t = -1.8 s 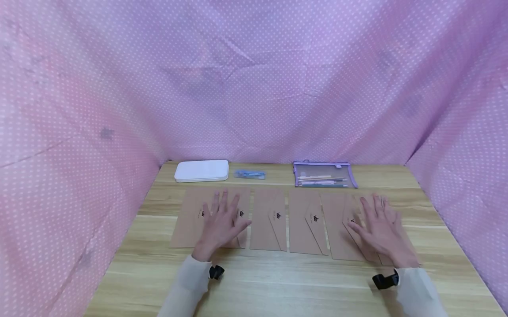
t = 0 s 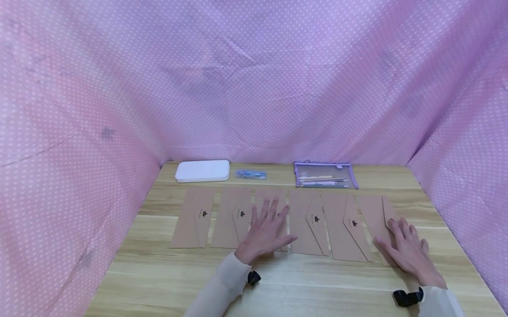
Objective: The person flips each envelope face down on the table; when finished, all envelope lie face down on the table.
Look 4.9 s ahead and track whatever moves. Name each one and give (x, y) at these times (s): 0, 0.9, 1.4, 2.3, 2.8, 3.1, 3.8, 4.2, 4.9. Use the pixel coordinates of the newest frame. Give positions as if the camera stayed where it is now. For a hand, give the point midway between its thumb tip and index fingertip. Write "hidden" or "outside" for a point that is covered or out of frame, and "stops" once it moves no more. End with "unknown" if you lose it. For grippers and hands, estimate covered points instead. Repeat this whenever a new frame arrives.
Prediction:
left hand: (291, 223) (318, 233) (341, 241) (371, 233) (377, 227) (378, 225) (375, 222) (370, 223) (371, 227)

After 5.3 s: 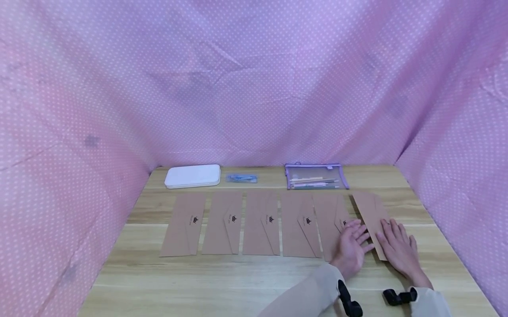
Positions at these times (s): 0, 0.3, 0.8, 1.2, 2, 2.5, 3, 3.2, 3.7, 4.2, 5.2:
brown paper envelope: (379, 225) (379, 226) (378, 225) (379, 224) (381, 223) (385, 224) (388, 225) (387, 225) (389, 228) (394, 224) (389, 223)
left hand: (361, 226) (360, 224) (359, 221) (359, 217) (374, 223) (378, 233) (377, 237) (378, 238) (377, 238) (376, 240) (379, 247)
right hand: (384, 228) (383, 229) (379, 227) (383, 223) (389, 219) (397, 219) (393, 225) (393, 228) (395, 233) (401, 227) (406, 231)

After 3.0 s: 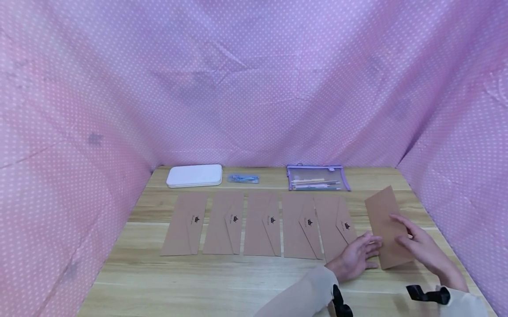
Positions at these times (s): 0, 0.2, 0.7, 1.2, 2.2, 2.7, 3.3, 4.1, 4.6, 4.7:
left hand: (379, 240) (379, 241) (378, 241) (377, 243) (380, 249) (378, 250) (380, 253) (373, 247) stops
right hand: (395, 228) (394, 230) (397, 236) (402, 230) (408, 234) (421, 248) (419, 257) (414, 258) (408, 256) (411, 255)

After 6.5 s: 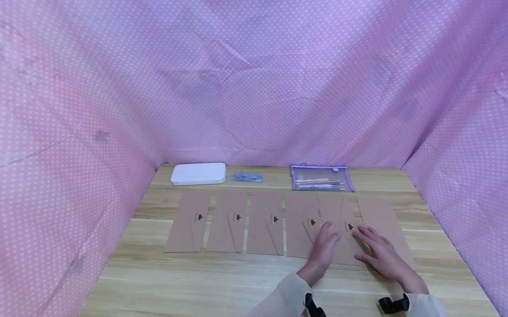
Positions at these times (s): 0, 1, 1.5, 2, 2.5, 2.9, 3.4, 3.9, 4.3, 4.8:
brown paper envelope: (342, 229) (342, 229) (344, 227) (345, 226) (351, 227) (356, 227) (359, 229) (361, 231) (364, 232) (363, 227)
left hand: (337, 228) (324, 224) (322, 223) (326, 219) (337, 222) (344, 228) (344, 236) (347, 240) (347, 242) (346, 246)
right hand: (355, 246) (356, 247) (355, 245) (352, 230) (367, 221) (370, 220) (370, 222) (367, 229) (371, 231) (373, 226)

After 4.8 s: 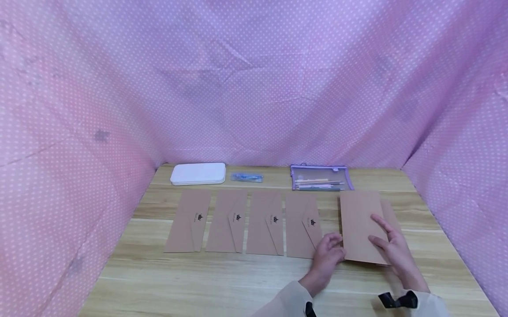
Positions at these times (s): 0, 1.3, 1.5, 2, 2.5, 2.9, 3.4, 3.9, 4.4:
brown paper envelope: (363, 227) (353, 219) (352, 220) (351, 223) (349, 226) (346, 228) stops
right hand: (372, 226) (376, 234) (376, 237) (375, 243) (371, 245) (369, 245) (367, 242) stops

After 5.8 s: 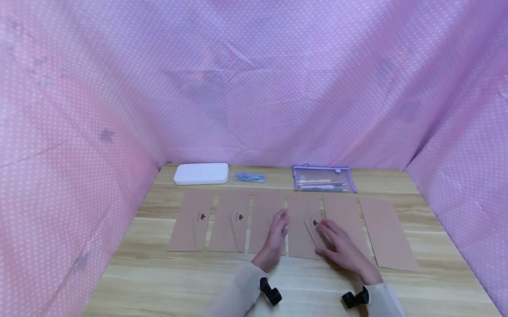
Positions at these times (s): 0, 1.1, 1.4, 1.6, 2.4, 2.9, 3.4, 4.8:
brown paper envelope: (306, 226) (307, 225) (307, 225) (307, 224) (304, 222) (306, 222) (309, 223) (323, 224)
left hand: (286, 215) (282, 214) (281, 214) (282, 213) (283, 208) (290, 214) (292, 217) (298, 225)
right hand: (317, 240) (315, 244) (316, 243) (314, 240) (313, 214) (312, 214) (315, 212) (324, 218)

